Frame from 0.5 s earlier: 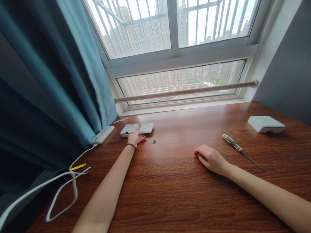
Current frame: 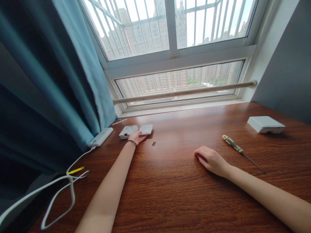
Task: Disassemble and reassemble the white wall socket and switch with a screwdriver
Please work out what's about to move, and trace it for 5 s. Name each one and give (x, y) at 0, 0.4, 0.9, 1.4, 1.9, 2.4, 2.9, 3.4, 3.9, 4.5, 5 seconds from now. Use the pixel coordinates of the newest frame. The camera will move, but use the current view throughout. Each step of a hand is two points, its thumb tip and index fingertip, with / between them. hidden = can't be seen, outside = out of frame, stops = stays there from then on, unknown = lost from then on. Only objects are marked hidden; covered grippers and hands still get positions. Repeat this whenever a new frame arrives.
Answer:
yellow and black screwdriver: (240, 150) (240, 150) (240, 150) (240, 150) (240, 150) (240, 150) (235, 145) (216, 137) (212, 138) (212, 138) (214, 135)
dark gray switch body: (153, 130) (159, 130) (169, 130) (200, 151) (195, 158) (193, 154) (189, 151) (186, 148) (187, 148) stops
white square switch frame: (153, 129) (159, 129) (169, 129) (200, 150) (195, 158) (193, 153) (189, 151) (186, 147) (187, 148) stops
white switch rocker: (156, 129) (162, 129) (172, 129) (204, 151) (200, 157) (197, 152) (193, 150) (189, 147) (190, 147) stops
white switch rocker: (150, 129) (157, 129) (167, 128) (196, 149) (191, 157) (188, 154) (185, 151) stops
right hand: (199, 156)/(195, 157) (199, 156)/(195, 156) (199, 149)/(197, 146) (201, 150)/(199, 145) (196, 157)/(195, 151) (225, 137)/(232, 137) (226, 138)/(232, 140) (224, 137)/(224, 138) (222, 139)/(222, 139) (223, 139)/(225, 138) (229, 135)/(229, 137)

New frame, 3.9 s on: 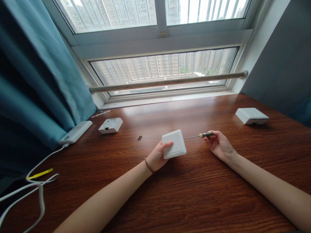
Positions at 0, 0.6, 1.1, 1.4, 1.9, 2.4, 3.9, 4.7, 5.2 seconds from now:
yellow and black screwdriver: (202, 135) (203, 136) (207, 132) (205, 162) (201, 172) (207, 172) (215, 178) (218, 148) (215, 138)
dark gray switch body: (174, 144) (174, 145) (175, 146) (172, 142) (171, 142) (173, 143) (190, 162) (180, 149) (179, 149)
white square switch frame: (174, 144) (174, 145) (175, 145) (172, 141) (170, 141) (173, 143) (190, 162) (180, 148) (179, 148)
white switch rocker: (178, 142) (178, 144) (179, 145) (175, 139) (174, 139) (177, 141) (195, 163) (184, 147) (183, 147)
white switch rocker: (170, 145) (170, 146) (171, 146) (168, 141) (167, 141) (169, 143) (185, 160) (176, 147) (174, 148)
left hand: (174, 142)/(176, 136) (175, 142)/(174, 136) (175, 142)/(175, 139) (171, 140)/(173, 139) (170, 139)/(174, 139) (173, 141)/(174, 138) (189, 155)/(185, 141) (178, 143)/(176, 139) (177, 143)/(175, 138)
right hand: (211, 132)/(211, 132) (212, 132)/(214, 131) (218, 128)/(218, 130) (207, 168)/(205, 161) (205, 179)/(199, 175) (210, 172)/(207, 172) (198, 151)/(201, 155) (207, 133)/(207, 134) (209, 135)/(209, 132)

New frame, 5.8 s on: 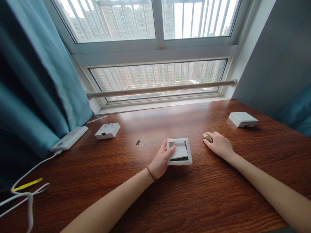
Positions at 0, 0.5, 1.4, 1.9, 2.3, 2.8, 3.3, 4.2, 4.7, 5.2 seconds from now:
yellow and black screwdriver: (210, 140) (212, 143) (216, 149) (216, 149) (216, 149) (216, 149) (216, 149) (207, 140) (202, 140) (216, 145)
dark gray switch body: (179, 152) (179, 153) (178, 148) (177, 150) (177, 149) (178, 148) (172, 146) (174, 149) (173, 148) (173, 147)
white square switch frame: (179, 151) (179, 152) (199, 118) (200, 124) stops
white switch rocker: (183, 150) (183, 151) (182, 146) (182, 147) (182, 147) (183, 147) (176, 144) (179, 146) (178, 145) (177, 143)
white switch rocker: (174, 151) (175, 151) (174, 148) (173, 149) (173, 149) (174, 148) (167, 146) (169, 149) (169, 148) (167, 147)
left hand: (177, 146)/(174, 143) (177, 147)/(174, 143) (174, 143)/(172, 141) (178, 150)/(171, 137) (179, 150)/(172, 141) stops
right hand: (205, 139)/(205, 136) (202, 139)/(201, 135) (203, 119)/(203, 122) (206, 123)/(207, 125) (206, 123)/(206, 126) (206, 122)/(208, 124) (206, 145)/(214, 144) (206, 138)/(206, 139) (204, 137)/(205, 138) (210, 136)/(213, 141)

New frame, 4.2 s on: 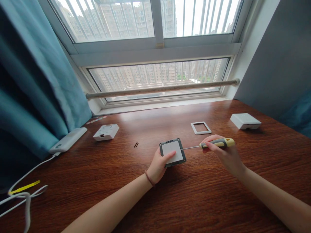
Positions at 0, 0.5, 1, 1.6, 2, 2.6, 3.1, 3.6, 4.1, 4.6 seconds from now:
yellow and black screwdriver: (207, 145) (202, 144) (216, 150) (210, 169) (224, 142) (220, 138) (220, 142) (222, 135) (202, 146) (201, 148)
white switch rocker: (177, 151) (176, 150) (175, 148) (181, 151) (206, 133) (210, 137) stops
right hand: (206, 142)/(205, 144) (203, 141)/(204, 141) (209, 140)/(212, 146) (197, 160)/(187, 153) (213, 135)/(210, 134) (214, 141)/(214, 142) (215, 146)/(215, 147) (214, 135)/(214, 139) (204, 143)/(202, 143) (203, 144)/(201, 145)

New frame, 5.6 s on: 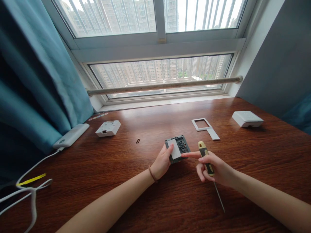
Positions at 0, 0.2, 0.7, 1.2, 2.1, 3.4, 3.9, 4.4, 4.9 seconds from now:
yellow and black screwdriver: (210, 171) (208, 175) (223, 145) (220, 146) (212, 145) (215, 143) (224, 142) (229, 143) (229, 143)
white switch rocker: (174, 149) (176, 150) (203, 130) (203, 135) (203, 133) (205, 134) stops
right hand: (198, 159)/(184, 156) (196, 166)/(181, 157) (212, 136)/(208, 135) (208, 139)/(207, 138) (209, 147)/(210, 149) (206, 141)/(207, 147) (217, 137)/(222, 138) (221, 137)/(225, 138) (220, 137)/(224, 137)

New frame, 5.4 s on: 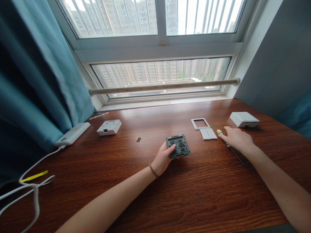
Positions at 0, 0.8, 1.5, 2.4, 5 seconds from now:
dark gray switch body: (178, 146) (185, 151) (190, 142) (186, 151) (188, 150)
left hand: (177, 144)/(178, 142) (185, 152)/(185, 143) (179, 148)/(180, 141) (188, 164)/(178, 138) (115, 131)/(97, 128)
right hand: (218, 132)/(223, 131) (193, 164)/(191, 138) (201, 141)/(189, 144) (194, 165)/(191, 141) unknown

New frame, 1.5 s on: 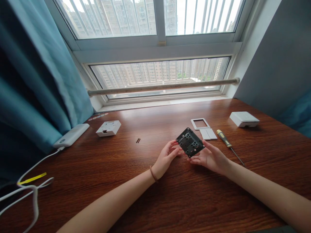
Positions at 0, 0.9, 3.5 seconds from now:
dark gray switch body: (190, 142) (186, 151) (189, 151)
left hand: (179, 149)/(180, 142) (188, 166)/(178, 139) (114, 132)/(97, 129)
right hand: (201, 142)/(189, 145) (194, 167)/(191, 141) unknown

